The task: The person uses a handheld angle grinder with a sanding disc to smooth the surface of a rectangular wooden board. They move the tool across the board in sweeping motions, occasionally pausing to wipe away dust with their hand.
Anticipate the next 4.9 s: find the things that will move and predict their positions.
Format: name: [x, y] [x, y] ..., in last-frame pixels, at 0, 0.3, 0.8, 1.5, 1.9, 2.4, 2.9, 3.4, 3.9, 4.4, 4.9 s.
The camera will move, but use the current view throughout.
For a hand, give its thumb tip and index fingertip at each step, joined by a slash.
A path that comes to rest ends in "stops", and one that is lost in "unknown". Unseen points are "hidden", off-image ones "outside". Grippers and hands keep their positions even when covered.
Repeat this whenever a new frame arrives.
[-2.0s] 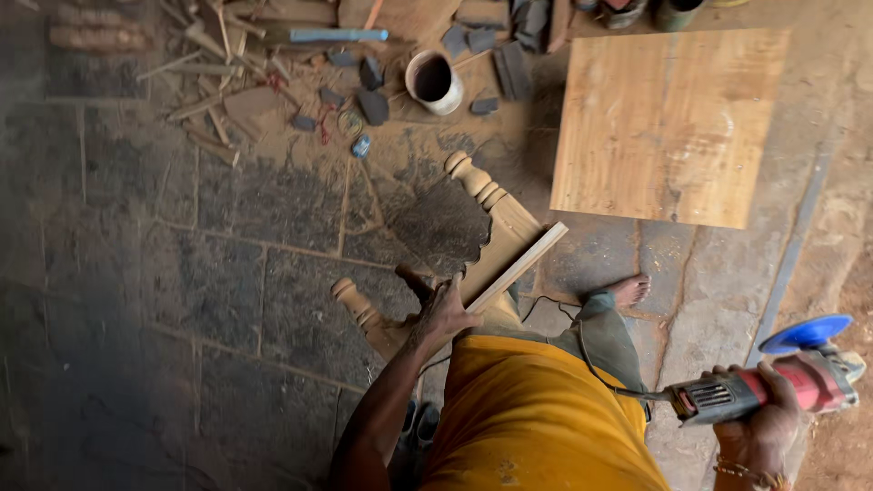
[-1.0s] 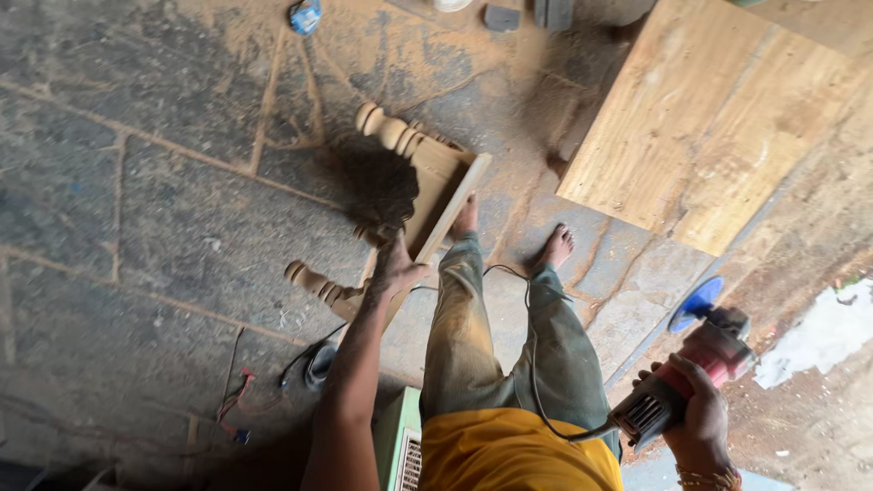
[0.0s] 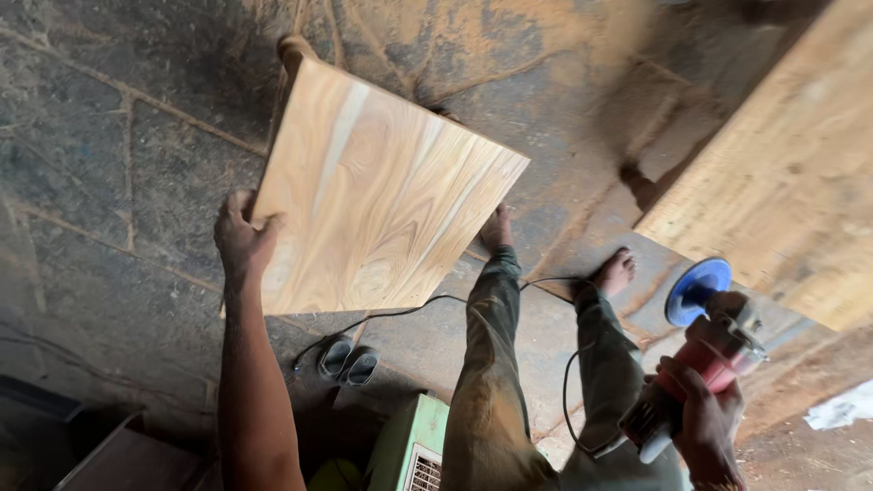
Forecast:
red angle grinder with blue sanding disc: [700, 361] [630, 316] [594, 286] [602, 257] [627, 277] [737, 328] [741, 345] [767, 398] [775, 404] [773, 382] [756, 355]
small wooden stool with dark swirling grain: [375, 198] [324, 156] [330, 164] [371, 161] [436, 174] stops
low wooden table with rectangular yellowish board top: [791, 184] [791, 184] [791, 184] [791, 184] [791, 184] [772, 210] [787, 214] [784, 230] [848, 246] [857, 268] [807, 257]
left hand: [282, 216]/[252, 196] [226, 124]/[190, 119] [300, 88]/[265, 85] [352, 197]/[323, 204] [441, 251]/[415, 250] [708, 153]/[645, 127] [695, 216]/[657, 208] [694, 288]/[670, 270] [721, 304]/[689, 300] [762, 264]/[750, 249] [849, 135]/[841, 136]
right hand: [670, 360]/[686, 348] [607, 326]/[620, 318] [569, 300]/[584, 287] [585, 271]/[602, 256] [621, 300]/[640, 269] [720, 319]/[734, 327] [729, 333]/[738, 339] [757, 379]/[763, 388] [775, 389]/[774, 397] [768, 365]/[770, 373] [748, 338]/[756, 352]

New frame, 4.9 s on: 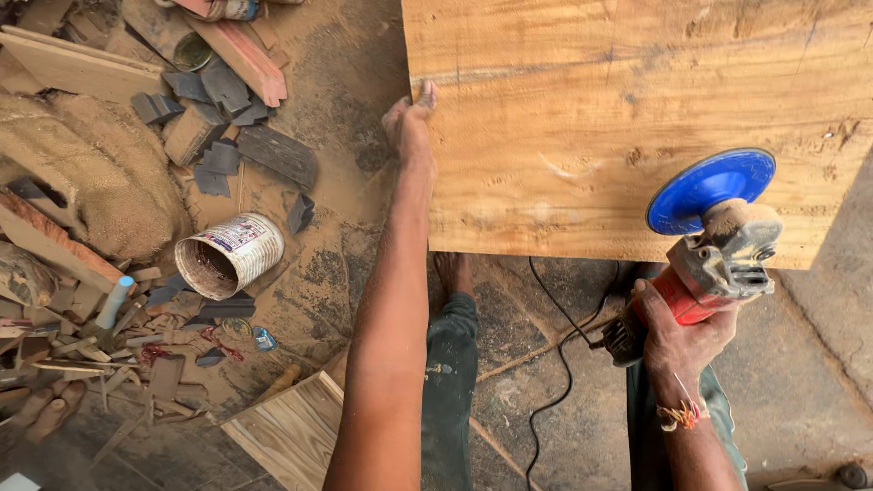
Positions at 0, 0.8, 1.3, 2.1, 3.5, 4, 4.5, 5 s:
red angle grinder with blue sanding disc: [693, 280] [643, 250] [663, 236] [798, 252] [815, 249] [727, 292] [583, 326] [586, 325]
low wooden table with rectangular yellowish board top: [628, 95] [460, 180] [439, 167] [453, 141] [476, 117] [481, 259] stops
left hand: [429, 86]/[434, 86] [331, 257]/[325, 256] [480, 209]/[432, 193] [657, 247]/[632, 223] [712, 140]/[678, 146] [632, 366]/[625, 332] [567, 440]/[582, 376] [593, 442]/[591, 364]
right hand: [646, 280]/[696, 270] [602, 269]/[644, 244] [619, 251]/[664, 229] [754, 248]/[792, 245] [779, 247]/[802, 241] [680, 298]/[705, 279] [541, 363]/[548, 348] [545, 350]/[560, 322]

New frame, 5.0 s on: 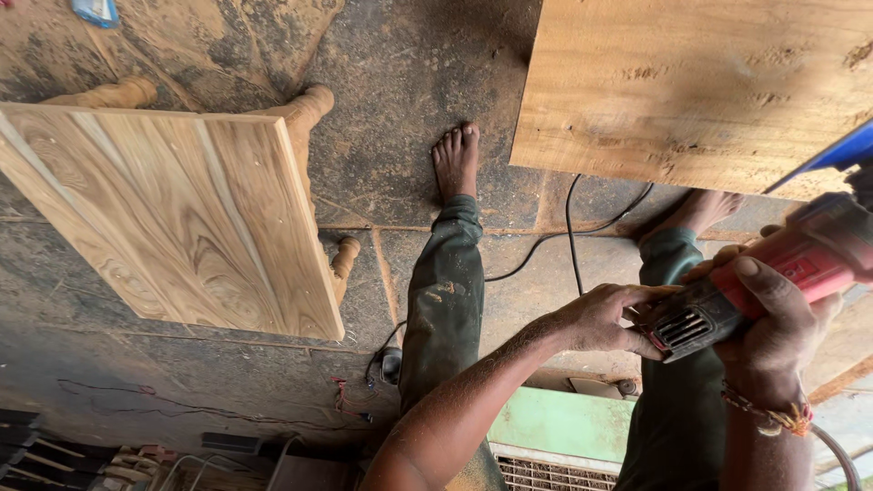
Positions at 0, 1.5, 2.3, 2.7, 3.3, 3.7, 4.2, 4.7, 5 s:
red angle grinder with blue sanding disc: [798, 259] [642, 240] [646, 241] [732, 257] [641, 318] [661, 324] [607, 443] [617, 473] [605, 463]
small wooden stool with dark swirling grain: [184, 225] [184, 225] [184, 225] [184, 225] [196, 195] [100, 181] [95, 179] [310, 251] [310, 251]
low wooden table with rectangular yellowish board top: [696, 75] [696, 75] [696, 75] [696, 75] [696, 75] [696, 75] [696, 75] [696, 75] outside
left hand: [657, 364]/[682, 288] [652, 289]/[646, 257] [672, 297]/[669, 272] [721, 302]/[704, 262] [252, 114]/[208, 84] [285, 62]/[253, 42] [283, 38]/[259, 31] [731, 157]/[783, 105] [761, 138]/outside
right hand: [751, 268]/[770, 242] [612, 266]/[631, 248] [632, 271]/[673, 249] [701, 270]/[716, 260] [654, 306]/[626, 299] [644, 314]/[667, 307] [609, 439]/[626, 428] [624, 477]/[628, 456] [603, 462]/[619, 445]

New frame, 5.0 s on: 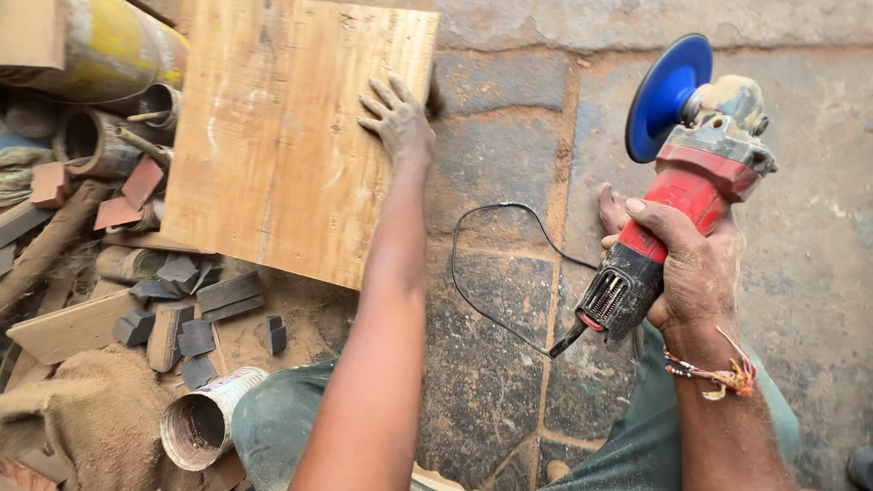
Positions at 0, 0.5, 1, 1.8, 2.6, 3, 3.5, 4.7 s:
red angle grinder with blue sanding disc: [682, 198] [693, 220] [619, 207] [605, 220] [482, 276] [466, 321] [346, 326] [388, 302]
low wooden table with rectangular yellowish board top: [297, 136] [318, 152] [383, 207] [389, 165] [355, 185] stops
left hand: [416, 124]/[389, 79] [417, 159]/[413, 136] [472, 283]/[453, 264] [273, 234]/[276, 252] [523, 401]/[502, 352] [457, 363]/[487, 337] [363, 337]/[375, 325] [395, 320]/[408, 307]
right hand: [643, 208]/[669, 177] [655, 222]/[692, 184] [580, 214]/[617, 182] [560, 235]/[597, 189] [453, 306]/[479, 264] [435, 334]/[463, 297] [348, 354]/[369, 325] [377, 327]/[398, 307]

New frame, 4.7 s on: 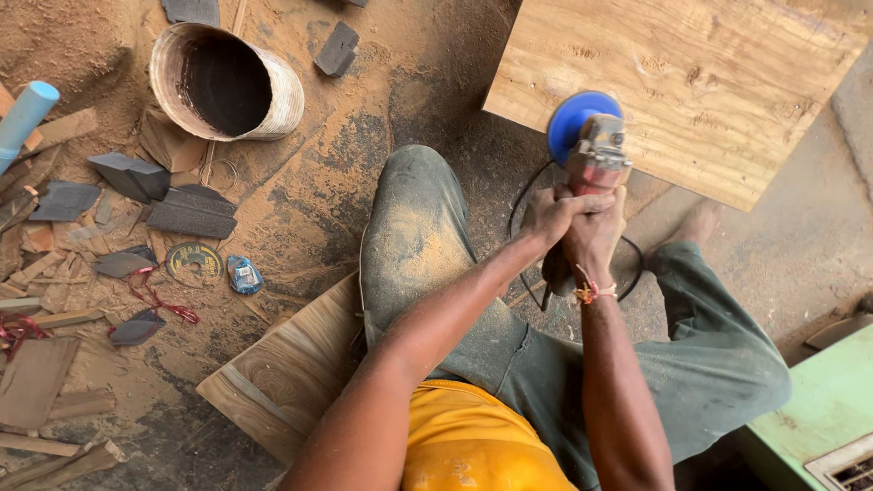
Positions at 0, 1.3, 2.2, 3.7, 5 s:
red angle grinder with blue sanding disc: [593, 170] [516, 145] [717, 245] [747, 231] [567, 166]
left hand: [602, 195]/[591, 186] [538, 177]/[538, 167] [709, 273]/[684, 267] [750, 256]/[721, 252] [595, 208]/[578, 198]
right hand: [562, 182]/[595, 182] [522, 173]/[544, 163] [697, 248]/[716, 258] [733, 239]/[747, 249] [556, 222]/[566, 199]

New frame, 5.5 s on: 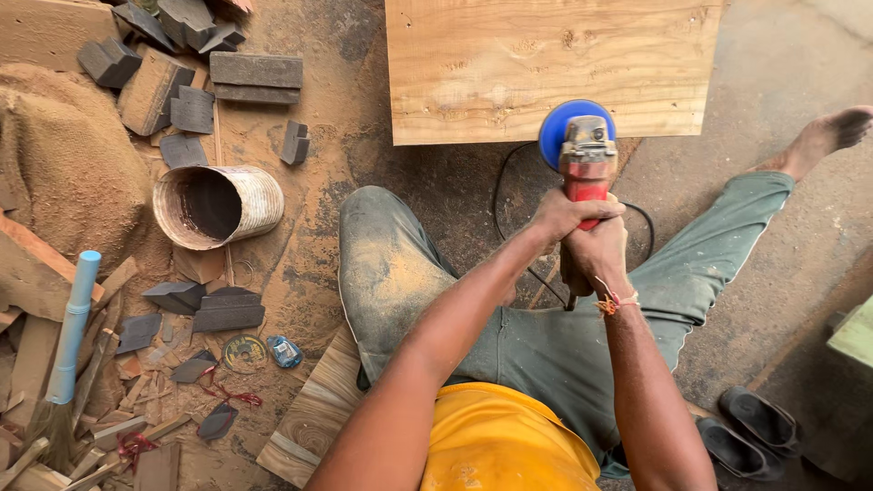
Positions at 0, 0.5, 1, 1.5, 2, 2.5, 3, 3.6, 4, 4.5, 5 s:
red angle grinder with blue sanding disc: [587, 175] [476, 165] [579, 142] [712, 148] [443, 94] [659, 106] [586, 108] [598, 66] [713, 76] [441, 29] outside
left hand: [615, 211]/[603, 203] [513, 191]/[502, 186] [610, 181]/[599, 174] [726, 196]/[704, 185] [480, 116]/[473, 114] [686, 148]/[670, 143] [622, 148]/[603, 136] [635, 100]/[617, 102] [733, 128]/[709, 122] [486, 41]/[476, 53] [651, 11]/[633, 24]
right hand: [563, 216]/[585, 201] [477, 217]/[488, 200] [557, 186]/[574, 175] [668, 177]/[674, 181] [448, 151]/[458, 137] [630, 150]/[647, 146] [576, 168]/[582, 152] [582, 119]/[589, 117] [676, 120]/[684, 124] [460, 90]/[468, 76] [591, 43]/[603, 45]

